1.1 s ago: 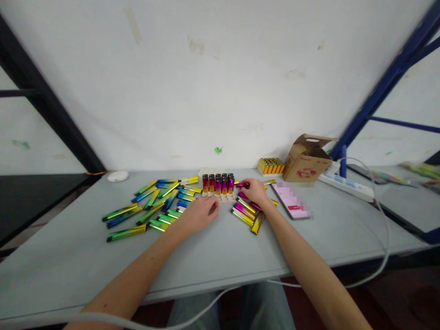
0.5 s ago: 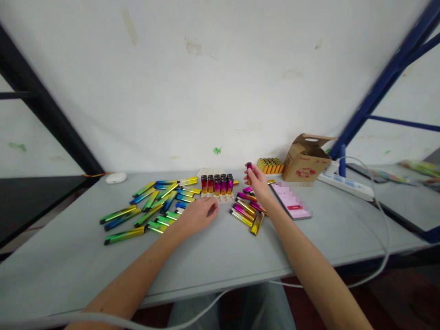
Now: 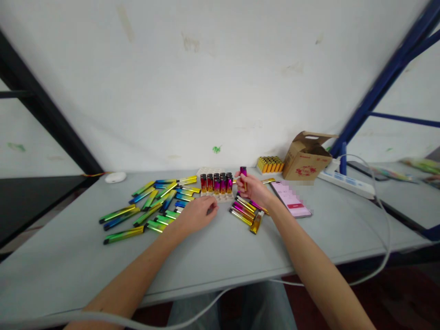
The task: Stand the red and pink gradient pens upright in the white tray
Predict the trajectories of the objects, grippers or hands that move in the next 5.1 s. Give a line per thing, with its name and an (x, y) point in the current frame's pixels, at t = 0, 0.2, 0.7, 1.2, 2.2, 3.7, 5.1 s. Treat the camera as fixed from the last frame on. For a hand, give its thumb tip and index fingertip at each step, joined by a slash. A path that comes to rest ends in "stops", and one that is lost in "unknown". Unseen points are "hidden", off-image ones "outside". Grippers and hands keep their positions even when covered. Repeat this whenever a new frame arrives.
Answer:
pink and gold gradient lighter: (243, 176) (247, 179) (246, 182) (245, 182) (239, 186) (222, 186) (223, 187)
left hand: (215, 208)/(215, 211) (216, 208)/(215, 211) (216, 208)/(215, 211) (216, 208)/(215, 211) (216, 208)/(216, 211) (199, 189)/(200, 189) (186, 182)/(186, 190)
right hand: (240, 174)/(238, 177) (247, 168)/(247, 183) (246, 170)/(248, 187) (244, 172)/(246, 186) (238, 176)/(239, 189) (218, 185)/(220, 176) (234, 186)/(237, 193)

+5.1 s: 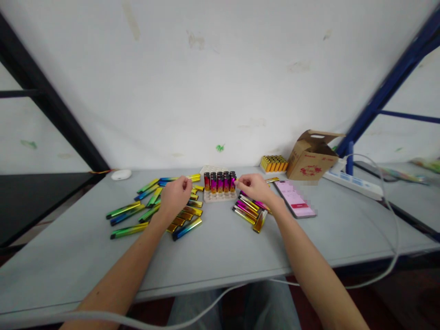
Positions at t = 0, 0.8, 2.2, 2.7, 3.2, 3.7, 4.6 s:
pink and gold gradient lighter: (245, 210) (245, 209) (246, 174) (248, 177) (245, 180) (242, 181) (234, 184)
left hand: (190, 180)/(189, 187) (198, 184)/(197, 191) (200, 185)/(198, 194) stops
right hand: (237, 184)/(240, 191) (240, 208)/(242, 206) (244, 167)/(239, 165) (251, 164)/(252, 184) (245, 169)/(248, 185) (241, 172)/(243, 185) (236, 174)/(230, 184)

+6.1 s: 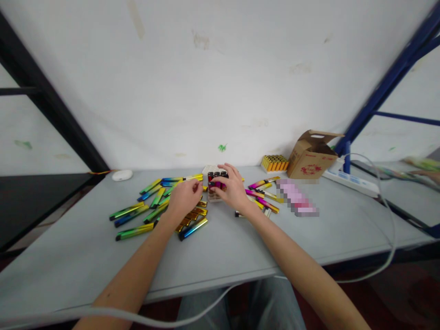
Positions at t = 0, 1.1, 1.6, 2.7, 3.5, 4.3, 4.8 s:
pink and gold gradient lighter: (256, 185) (256, 185) (256, 185) (254, 185) (248, 172) (250, 173) (252, 175)
left hand: (202, 184)/(201, 190) (199, 182)/(199, 185) (199, 182)/(200, 185) (201, 185)/(201, 188) (201, 184)/(201, 180) stops
right hand: (213, 188)/(211, 182) (213, 187)/(210, 181) (216, 185)/(212, 179) (247, 189)/(245, 186) (248, 168)/(250, 169) (246, 171)/(242, 168) (252, 160)/(253, 178)

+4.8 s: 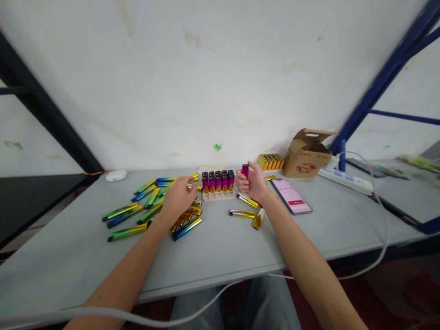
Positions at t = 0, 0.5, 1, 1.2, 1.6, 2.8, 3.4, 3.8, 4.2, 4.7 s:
pink and gold gradient lighter: (245, 174) (244, 175) (238, 176) (236, 178) (233, 181) (237, 176) (234, 174) (234, 180) (233, 184) (233, 184)
left hand: (195, 184)/(195, 181) (196, 184)/(196, 184) (196, 185)/(196, 186) (196, 185)/(196, 186) stops
right hand: (246, 160)/(247, 177) (242, 164)/(243, 177) (236, 170)/(236, 177) (234, 170)/(235, 179) (229, 171)/(230, 185) (234, 170)/(231, 174) (234, 176)/(228, 171) (231, 183)/(234, 186) (231, 189)/(229, 185) (232, 188)/(230, 184)

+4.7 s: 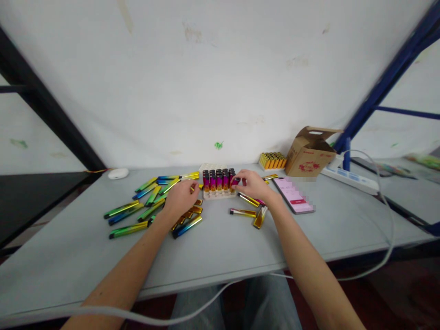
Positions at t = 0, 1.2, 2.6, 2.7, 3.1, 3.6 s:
pink and gold gradient lighter: hidden (252, 184) (244, 183) (244, 182) (250, 167) (248, 167)
right hand: (233, 187)/(231, 183) (252, 166)/(250, 175) (246, 186)/(241, 184) (246, 183)/(241, 182) (248, 167)/(248, 165) (245, 163)/(244, 162)

